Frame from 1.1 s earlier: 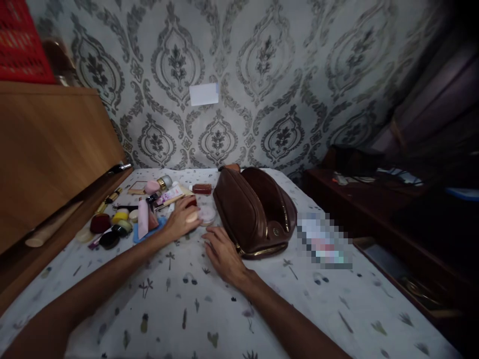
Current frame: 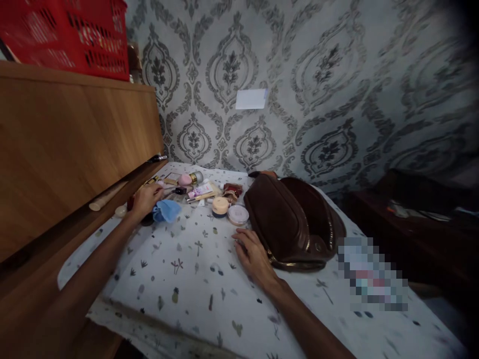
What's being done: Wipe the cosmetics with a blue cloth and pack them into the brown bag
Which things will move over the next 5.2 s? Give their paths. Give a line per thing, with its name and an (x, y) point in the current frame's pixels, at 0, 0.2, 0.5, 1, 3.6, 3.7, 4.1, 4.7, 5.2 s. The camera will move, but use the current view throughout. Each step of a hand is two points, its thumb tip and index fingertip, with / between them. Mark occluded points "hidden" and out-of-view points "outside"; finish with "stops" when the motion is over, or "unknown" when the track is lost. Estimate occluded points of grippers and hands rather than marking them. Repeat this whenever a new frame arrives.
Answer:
blue cloth: (167, 210) (167, 210) (167, 210) (167, 210) hidden hidden (220, 189) (220, 215) (214, 207)
red jar with rose-gold lid: (231, 195) (231, 195) (231, 195) (231, 195) hidden hidden (219, 182) (224, 224) (224, 224)
left hand: (162, 190)/(163, 190) (157, 185)/(156, 186) (168, 193)/(166, 185) (144, 199)/(137, 188) unknown
right hand: (237, 242)/(230, 239) (237, 242)/(230, 238) (235, 242)/(230, 241) (235, 243)/(229, 241) (234, 246)/(233, 246) (235, 245)/(233, 246) (236, 245)/(233, 247) (235, 244)/(236, 221) (235, 224)/(228, 207)

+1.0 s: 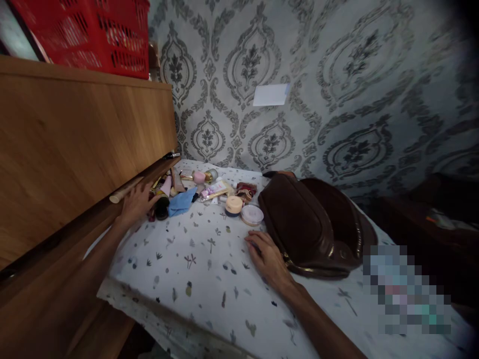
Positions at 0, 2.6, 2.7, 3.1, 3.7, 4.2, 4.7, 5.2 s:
blue cloth: (181, 202) hidden hidden (237, 186) (237, 213) (229, 205) (226, 206) (225, 204)
red jar with rose-gold lid: (244, 194) hidden hidden (234, 180) (238, 223) stops
right hand: (249, 243)/(242, 240) (248, 245)/(247, 245) (249, 245)/(247, 245) (250, 244)/(247, 246) (249, 244)/(251, 221) (249, 224)/(242, 206) (241, 213)/(247, 203) (244, 203)/(244, 196)

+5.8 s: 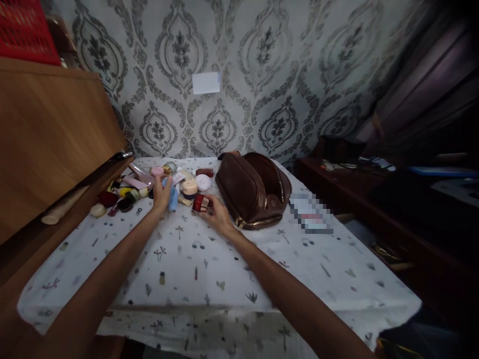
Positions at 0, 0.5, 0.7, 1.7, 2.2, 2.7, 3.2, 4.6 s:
blue cloth: (172, 196) (177, 199) (180, 199) (197, 203) (186, 204) (187, 205) (194, 213) (198, 214)
red jar with rose-gold lid: (201, 203) (205, 206) (203, 207) (205, 208) (203, 211) (199, 213) (203, 214) (209, 210)
left hand: (170, 177)/(168, 176) (179, 203)/(182, 198) (173, 198)/(172, 192) (198, 204)/(200, 199) (191, 205)/(190, 199) (195, 207)/(196, 203) (203, 219)/(205, 204) (203, 218)/(209, 203)
right hand: (200, 213)/(203, 197) (201, 213)/(205, 198) (201, 212)/(204, 196) (196, 219)/(201, 204) (197, 219)/(200, 202) (193, 225)/(199, 196) (195, 223)/(194, 206) (198, 213)/(203, 211)

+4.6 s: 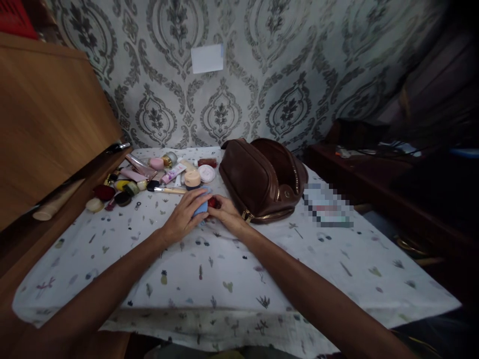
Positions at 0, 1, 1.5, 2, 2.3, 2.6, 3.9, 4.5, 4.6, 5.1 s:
blue cloth: (201, 208) (192, 209) (189, 206) (190, 206) (195, 202) (188, 204) (194, 206) (188, 205) (186, 206) (193, 210)
red jar with rose-gold lid: (213, 203) (203, 209) (201, 204) (205, 207) (209, 205) (204, 203) (203, 211) (203, 209) (201, 210) (209, 212)
left hand: (206, 213)/(213, 196) (199, 205)/(194, 197) (185, 190)/(187, 189) (195, 199)/(196, 194) (202, 209)/(201, 191) (196, 201)/(192, 196) (190, 207)/(203, 202) (190, 207)/(197, 201) (190, 205)/(196, 200) (202, 213)/(205, 205)
right hand: (201, 207)/(206, 204) (197, 212)/(197, 208) (202, 205)/(204, 197) (203, 199)/(204, 201) (212, 187)/(203, 201) (210, 192)/(201, 197) (203, 199)/(206, 204) (202, 215)/(202, 195) (203, 212)/(202, 197) (205, 203)/(205, 198)

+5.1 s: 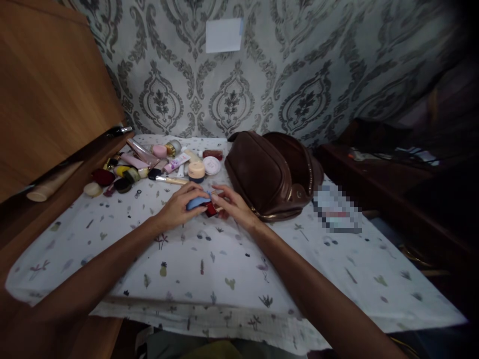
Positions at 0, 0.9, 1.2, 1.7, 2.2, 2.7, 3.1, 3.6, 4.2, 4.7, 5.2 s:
blue cloth: (197, 202) (198, 204) (197, 201) (197, 201) (206, 198) (206, 195) (197, 201) (199, 212) (194, 205) (197, 210) (203, 201)
red jar with rose-gold lid: (213, 206) (215, 207) (212, 204) (212, 200) (216, 197) (218, 193) (213, 198) (216, 191) (206, 203) (208, 202) (229, 180)
left hand: (206, 206)/(210, 198) (206, 207)/(211, 199) (204, 202)/(210, 197) (202, 202)/(211, 196) (206, 209)/(216, 205) (206, 207)/(218, 204) (199, 195)/(208, 188) (204, 195)/(205, 192) (205, 193)/(203, 184) (209, 194)/(209, 188) (230, 179)/(215, 192)
right hand: (210, 196)/(209, 191) (212, 195)/(210, 189) (211, 195)/(211, 193) (212, 195)/(214, 187) (215, 188)/(217, 190) (224, 182)/(219, 197) (219, 186)/(216, 197) (222, 188)/(220, 184) (208, 207)/(206, 190) (206, 209)/(207, 186) (224, 194)/(229, 166)

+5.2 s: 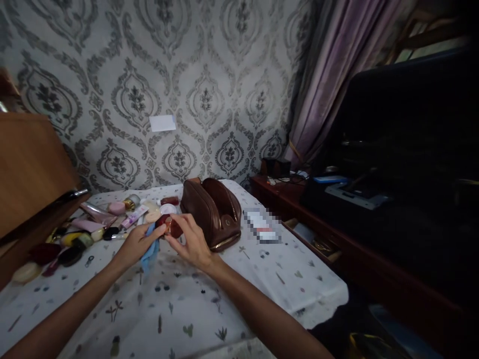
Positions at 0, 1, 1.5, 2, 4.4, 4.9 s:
blue cloth: (150, 249) (186, 243) (186, 241) (189, 239) (194, 239) (192, 237)
red jar with rose-gold lid: (169, 226) (205, 188) hidden hidden hidden hidden
left hand: (168, 226)/(161, 238) (193, 215)/(203, 208) (192, 215)/(201, 210) (193, 215)/(203, 209) stops
right hand: (167, 238)/(168, 215) (204, 194)/(205, 186) (194, 195)/(197, 192) (195, 197)/(198, 194) (196, 203)/(200, 200) unknown

